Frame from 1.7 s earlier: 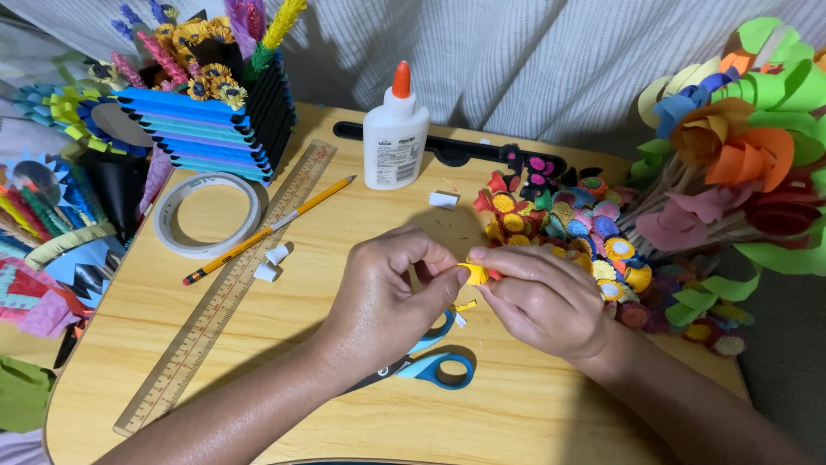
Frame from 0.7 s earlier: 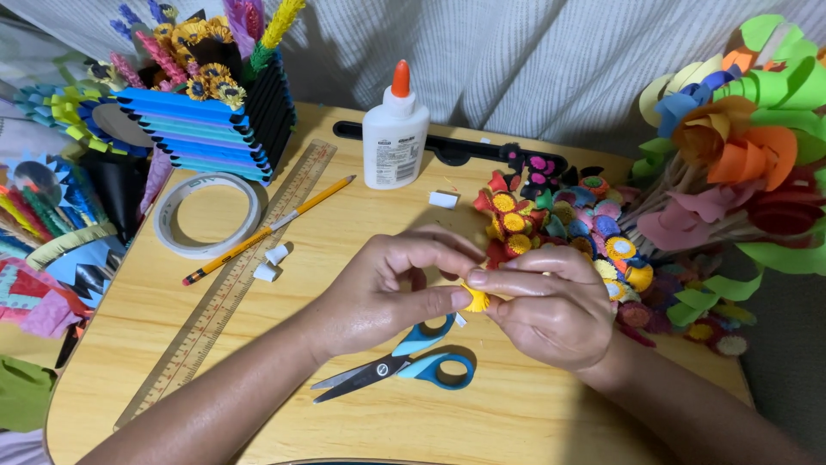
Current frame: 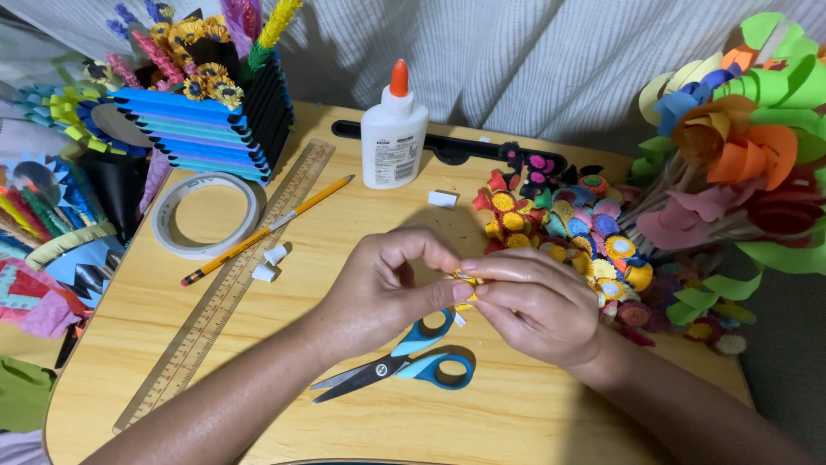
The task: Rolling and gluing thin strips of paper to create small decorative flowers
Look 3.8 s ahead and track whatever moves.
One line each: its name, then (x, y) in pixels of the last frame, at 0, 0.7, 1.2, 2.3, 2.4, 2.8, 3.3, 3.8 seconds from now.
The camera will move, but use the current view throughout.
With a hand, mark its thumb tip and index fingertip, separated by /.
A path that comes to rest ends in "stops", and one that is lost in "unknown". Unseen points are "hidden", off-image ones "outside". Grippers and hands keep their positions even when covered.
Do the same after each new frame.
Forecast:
small yellow rolled paper flower: (467, 285) (467, 275) (466, 275) (466, 278) (467, 277) (470, 276) (468, 277) (478, 267)
left hand: (465, 289)/(464, 275) (455, 274)/(465, 266) (455, 272)/(464, 266) (455, 283)/(460, 274) (456, 279)/(461, 271) (459, 275)/(466, 270) (458, 273)/(468, 264) (390, 181)/(446, 173)
right hand: (468, 288)/(476, 295) (472, 282)/(470, 283) (471, 280)/(468, 279) (464, 287)/(470, 272) (464, 288)/(473, 274) (466, 288)/(479, 268) (470, 283)/(477, 275) (490, 268)/(494, 267)

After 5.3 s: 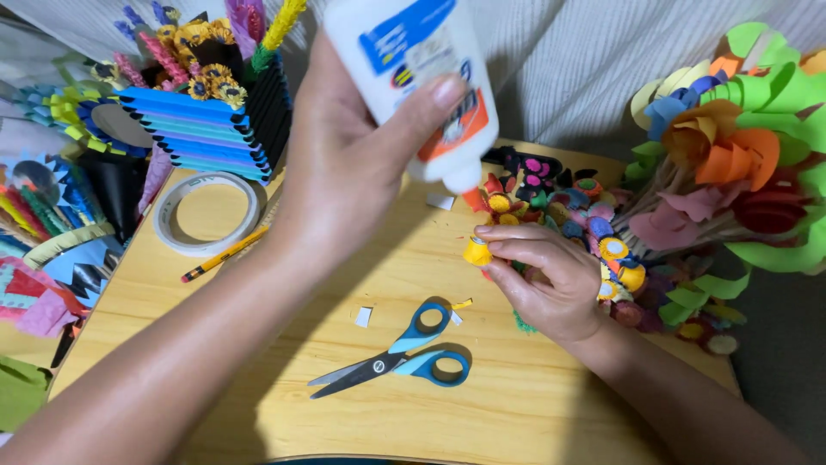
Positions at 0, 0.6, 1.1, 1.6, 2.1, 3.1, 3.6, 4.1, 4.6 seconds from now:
white glue bottle with orange tip: (416, 84) (428, 137) (427, 138) (430, 140) (432, 141) (436, 144) (434, 143) (424, 102) (387, 107)
left hand: (452, 82)/(411, 44) (463, 158)/(418, 101) (464, 166)/(417, 97) (466, 167)/(419, 96) (468, 171)/(421, 93) (469, 174)/(423, 94) (467, 172)/(421, 95) (456, 147)/(414, 61) (371, 149)/(396, 139)

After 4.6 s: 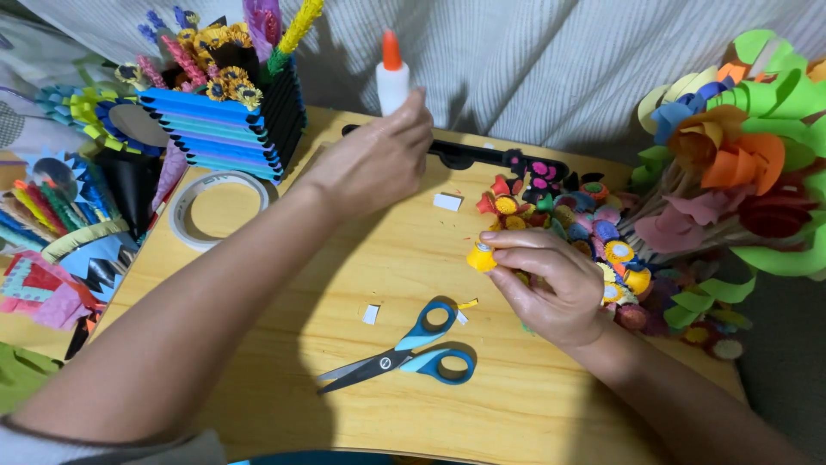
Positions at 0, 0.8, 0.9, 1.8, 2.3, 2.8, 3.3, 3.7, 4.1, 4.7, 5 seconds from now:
white glue bottle with orange tip: (394, 110) (464, 105) (462, 110) (467, 121) (472, 123) (474, 123) (463, 119) (379, 112) (391, 119) (384, 124) (384, 124)
small yellow rolled paper flower: (481, 258) (482, 248) (481, 248) (480, 250) (481, 249) (482, 247) (487, 244) stops
left hand: (378, 150)/(402, 141) (502, 106)/(464, 55) (494, 113)/(461, 57) (496, 139)/(469, 69) (498, 144)/(469, 81) (499, 143)/(469, 79) (428, 130)/(460, 82) (379, 142)/(383, 146) (382, 139)/(390, 142) (432, 174)/(430, 179) (482, 267)/(482, 218)
right hand: (485, 262)/(497, 257) (478, 260)/(496, 244) (480, 259)/(496, 242) (480, 258)/(495, 244) (480, 259)/(497, 246) (483, 259)/(499, 243) (485, 257)/(502, 245) (483, 256)/(497, 242) (483, 257)/(496, 241) (490, 254)/(505, 246) (492, 256)/(517, 267)

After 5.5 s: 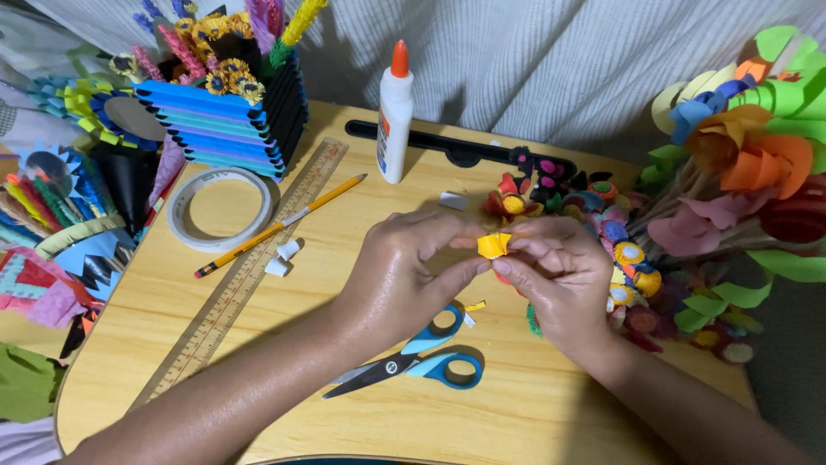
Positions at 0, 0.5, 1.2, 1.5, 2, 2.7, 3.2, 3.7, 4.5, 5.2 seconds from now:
left hand: (490, 263)/(490, 239) (482, 261)/(490, 241) (480, 261)/(486, 240) (475, 251)/(483, 235) (470, 255)/(471, 237) (476, 259)/(473, 240) (476, 264)/(475, 238) (481, 260)/(490, 244) (481, 252)/(484, 236) (475, 251)/(486, 241)
right hand: (499, 264)/(520, 239) (495, 264)/(501, 243) (498, 258)/(496, 247) (499, 259)/(495, 243) (496, 266)/(496, 251) (495, 263)/(514, 241) (498, 263)/(516, 235) (503, 255)/(508, 245) (498, 254)/(497, 237) (490, 262)/(491, 247)

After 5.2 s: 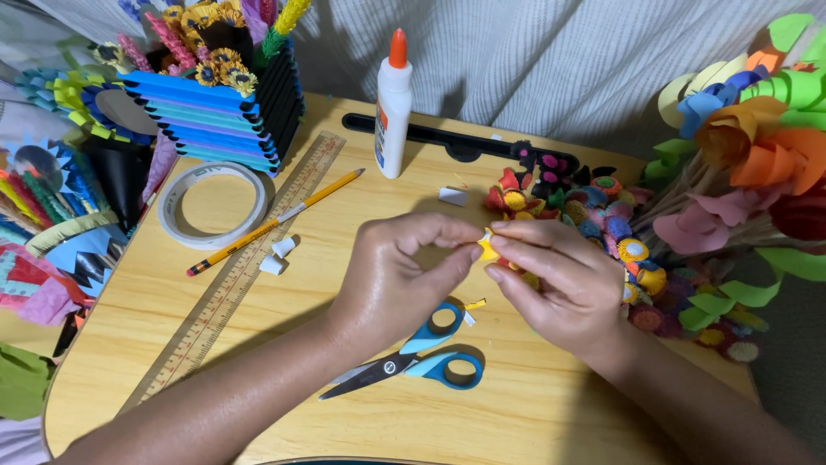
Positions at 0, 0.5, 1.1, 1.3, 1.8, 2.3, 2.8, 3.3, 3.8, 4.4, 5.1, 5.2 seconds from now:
small yellow rolled paper flower: (488, 248) (488, 256) (495, 256) (494, 258) (494, 248) (493, 246) (485, 242) (490, 243) (486, 187) (542, 200) hidden hidden
left hand: (476, 249)/(487, 240) (473, 253)/(485, 249) (479, 256)/(487, 249) (480, 257)/(487, 251) (484, 250)/(491, 241) (499, 274)/(496, 247) (477, 246)/(485, 218) (492, 258)/(490, 239) (493, 198)/(498, 180) (547, 212)/(553, 187) (599, 223)/(609, 211) (607, 222)/(609, 191)
right hand: (491, 261)/(493, 245) (501, 250)/(492, 254) (493, 256)/(508, 249) (494, 259)/(504, 247) (499, 258)/(517, 220) (502, 259)/(524, 211) (506, 251)/(536, 183) (499, 257)/(518, 250) (548, 276)/(547, 295) outside outside outside

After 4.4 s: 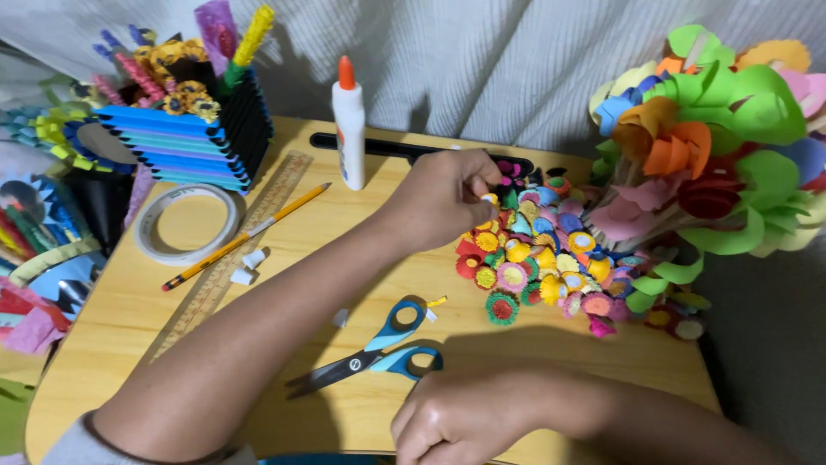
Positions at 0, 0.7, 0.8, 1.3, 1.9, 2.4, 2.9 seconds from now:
small yellow rolled paper flower: (489, 201) hidden hidden hidden hidden (488, 166) (476, 169)
left hand: (494, 212)/(497, 189) (547, 220)/(555, 208) (554, 218)/(555, 190) (518, 184)/(532, 180) (520, 215)/(543, 226) (476, 160)/(488, 167) (460, 166)/(474, 170)
right hand: outside (407, 461)/(429, 455) (411, 459)/(432, 451) (402, 461)/outside (406, 461)/(419, 462) (406, 459)/(426, 450) (405, 458)/(426, 446)

